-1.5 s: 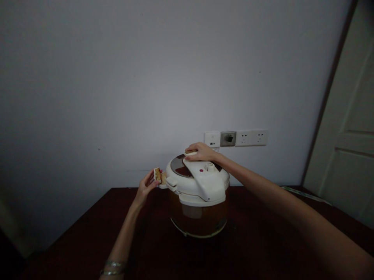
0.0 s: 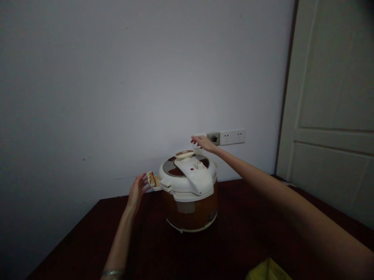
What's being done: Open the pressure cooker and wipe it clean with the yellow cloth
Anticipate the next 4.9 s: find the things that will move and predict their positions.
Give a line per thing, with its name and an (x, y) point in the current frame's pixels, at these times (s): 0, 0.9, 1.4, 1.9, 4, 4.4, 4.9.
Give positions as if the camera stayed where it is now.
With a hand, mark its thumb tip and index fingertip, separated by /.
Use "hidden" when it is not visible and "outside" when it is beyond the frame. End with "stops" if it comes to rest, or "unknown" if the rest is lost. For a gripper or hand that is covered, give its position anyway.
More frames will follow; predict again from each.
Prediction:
brown and white pressure cooker: (190, 199) (190, 199) (188, 199) (187, 199) (248, 208) (244, 207) (240, 207)
white pressure cooker lid: (188, 172) (188, 171) (187, 172) (186, 171) (246, 178) (236, 177) (238, 176)
left hand: (142, 176)/(147, 175) (150, 174)/(155, 176) (147, 178)/(155, 181) (143, 176)/(152, 182) (195, 166)/(204, 175) (196, 167)/(203, 175) (191, 169)/(200, 174)
right hand: (192, 137)/(191, 144) (210, 160)/(211, 166) (209, 161)/(213, 167) (208, 161)/(210, 165) (283, 167)/(286, 169) unknown

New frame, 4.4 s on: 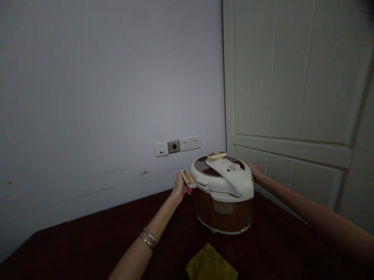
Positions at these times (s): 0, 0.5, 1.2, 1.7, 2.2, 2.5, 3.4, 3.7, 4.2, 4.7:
yellow cloth: (211, 264) (211, 264) (211, 264) (211, 264) (211, 264) (211, 264) (211, 264) outside outside outside
left hand: (182, 172)/(191, 178) (177, 175)/(187, 179) (133, 213)/(143, 212) (131, 235)/(135, 234) (136, 238)/(139, 239) (137, 238)/(140, 240) (189, 271)/(192, 268) outside outside (188, 275)/(190, 267)

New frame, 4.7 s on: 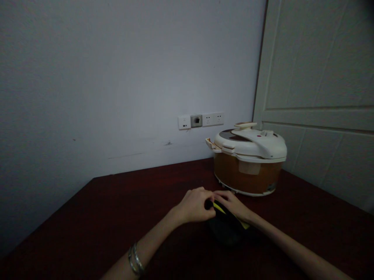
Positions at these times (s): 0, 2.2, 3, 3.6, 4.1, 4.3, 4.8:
yellow cloth: (228, 222) outside outside (197, 223) stops
left hand: (212, 210)/(214, 206) outside/(93, 251) outside/(98, 272) (181, 178)/(183, 176) (198, 143)/(199, 147) (201, 136)/(202, 141) (204, 137)/(210, 146)
right hand: (212, 194)/(208, 200) outside/(107, 271) outside/(115, 277) (202, 233)/(192, 225) (277, 153)/(264, 146) (304, 116)/(294, 111) (280, 135)/(281, 135)

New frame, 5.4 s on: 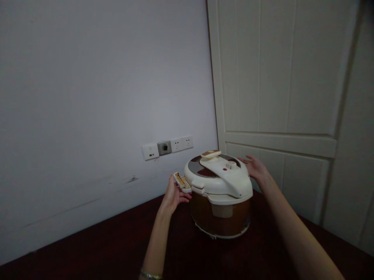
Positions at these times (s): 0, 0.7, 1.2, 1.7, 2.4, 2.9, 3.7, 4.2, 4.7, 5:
brown and white pressure cooker: (220, 201) (218, 203) (206, 210) (187, 215) (168, 227) (165, 222) (170, 219) (176, 217) stops
white pressure cooker lid: (218, 173) (217, 175) (202, 171) (181, 177) (161, 192) (159, 191) (164, 189) (170, 188) stops
left hand: (174, 176)/(189, 182) (169, 174)/(186, 182) (137, 174)/(152, 181) (81, 201)/(110, 201) (47, 245)/(81, 242) (52, 237)/(78, 234) (63, 230)/(83, 234) unknown
right hand: (244, 158)/(237, 158) (249, 158)/(239, 161) (234, 152)/(225, 151) (201, 157)/(192, 156) (178, 167)/(169, 167) (177, 169)/(169, 168) (179, 171)/(170, 169) (190, 176)/(186, 174) (208, 186)/(203, 185) (212, 195)/(206, 190)

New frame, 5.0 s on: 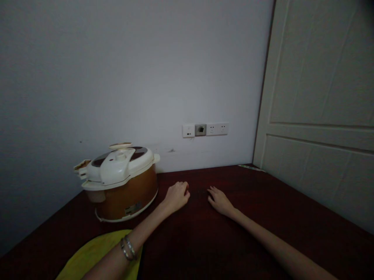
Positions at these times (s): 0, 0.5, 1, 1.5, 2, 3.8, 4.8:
left hand: (187, 191)/(189, 191) (187, 203)/(189, 200) (187, 203)/(189, 200) (187, 203)/(189, 200) (187, 203)/(189, 200) (185, 188)/(186, 184) unknown
right hand: (209, 197)/(208, 189) (209, 197)/(207, 190) (209, 196)/(207, 190) (209, 197)/(207, 190) (209, 197)/(207, 190) (194, 183)/(192, 181) (155, 157)/(156, 163)

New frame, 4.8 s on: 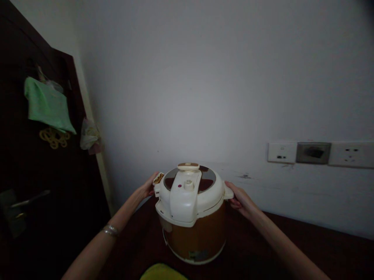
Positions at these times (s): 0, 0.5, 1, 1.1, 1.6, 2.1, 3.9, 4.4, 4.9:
brown and white pressure cooker: (192, 220) (195, 218) (191, 231) (185, 230) (185, 228) (184, 226) (182, 230) (179, 230) (179, 231)
white pressure cooker lid: (190, 189) (192, 188) (194, 197) (194, 198) (193, 197) (191, 197) (184, 195) stops
right hand: (225, 182)/(227, 192) (232, 180)/(237, 193) (248, 198)/(253, 213) (250, 200)/(255, 215) (250, 201)/(256, 211) (251, 203)/(258, 214) (198, 161)/(207, 162) (182, 169)/(193, 165) (181, 170)/(196, 168)

